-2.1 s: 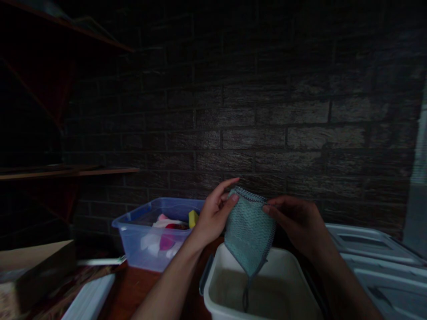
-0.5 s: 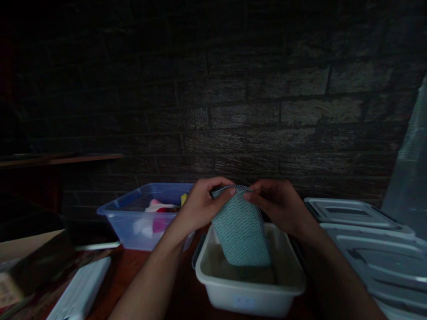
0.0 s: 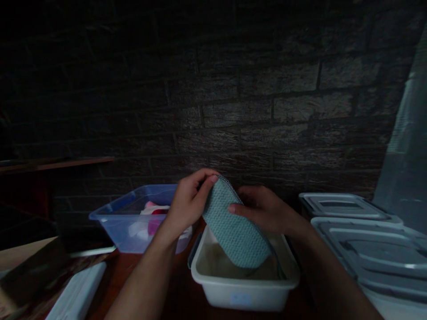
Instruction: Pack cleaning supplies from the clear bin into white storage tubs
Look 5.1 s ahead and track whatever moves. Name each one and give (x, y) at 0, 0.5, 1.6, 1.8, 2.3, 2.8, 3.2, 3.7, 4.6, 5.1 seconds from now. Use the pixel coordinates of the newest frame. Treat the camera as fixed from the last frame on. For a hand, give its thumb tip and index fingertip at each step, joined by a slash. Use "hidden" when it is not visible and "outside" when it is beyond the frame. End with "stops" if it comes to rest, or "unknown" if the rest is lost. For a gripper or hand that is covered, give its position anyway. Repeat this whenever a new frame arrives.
teal woven cleaning cloth: (235, 226) (221, 201) (226, 200) (228, 203) (228, 207) (240, 187) (243, 188) (232, 188) (242, 187) (244, 188)
left hand: (217, 179)/(222, 179) (184, 166)/(188, 166) (187, 172)/(194, 172) (197, 172)/(197, 173) (197, 171)/(194, 170) (200, 173)/(193, 173) (200, 179)/(208, 170) (187, 167)/(191, 171) (199, 170)/(204, 174) (202, 177)/(203, 168)
right hand: (231, 210)/(231, 208) (242, 199)/(246, 204) (261, 192)/(258, 195) (261, 196)/(259, 202) (262, 206)/(269, 217) (275, 168)/(272, 168) (279, 164)/(280, 160) (268, 167)/(271, 162) (285, 161)/(285, 159) (287, 162)/(288, 158)

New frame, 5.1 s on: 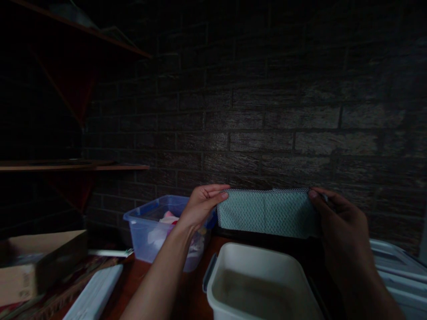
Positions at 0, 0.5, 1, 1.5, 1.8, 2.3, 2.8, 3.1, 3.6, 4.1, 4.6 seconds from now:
teal woven cleaning cloth: (267, 212) (268, 212) (266, 210) (250, 206) (251, 205) (257, 209) (259, 210) (259, 211) (239, 234) (262, 246) (259, 235)
left hand: (230, 195)/(230, 188) (231, 195)/(231, 186) (228, 192)/(229, 185) (216, 182)/(214, 178) (216, 182)/(214, 178) (222, 186)/(221, 182) (224, 188)/(222, 182) (226, 191)/(222, 187) (224, 188)/(222, 186) (250, 209)/(243, 200) (250, 204)/(245, 192)
right hand: (311, 193)/(312, 189) (313, 193)/(314, 189) (309, 191)/(311, 188) (293, 197)/(292, 191) (294, 195)/(293, 191) (302, 193)/(298, 194) (303, 193)/(301, 194) (302, 194)/(300, 195) (269, 276)/(260, 254) (265, 206)/(259, 212) (269, 208)/(267, 203)

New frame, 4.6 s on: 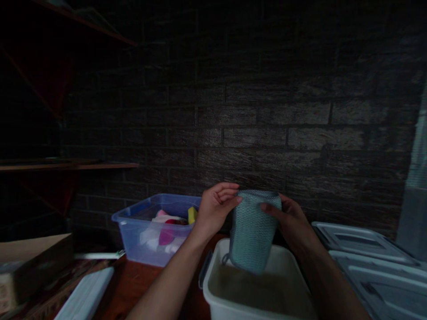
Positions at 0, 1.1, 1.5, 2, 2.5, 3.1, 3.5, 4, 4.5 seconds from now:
teal woven cleaning cloth: (254, 229) (253, 240) (261, 256) (246, 235) (238, 215) (245, 204) (241, 200) (259, 229) (258, 270)
left hand: (244, 199)/(239, 188) (240, 197)/(240, 196) (257, 214)/(255, 215) (226, 190)/(225, 196) (206, 178)/(206, 181) (213, 179)/(213, 182) (210, 179)/(210, 183) (231, 203)/(227, 212) (237, 242)/(233, 242)
right hand: (263, 203)/(261, 198) (271, 194)/(268, 206) (255, 206)/(251, 211) (252, 216)/(256, 230) (267, 208)/(268, 217) (283, 190)/(281, 197) (274, 197)/(272, 204) (293, 216)/(294, 226) (282, 247)/(284, 255)

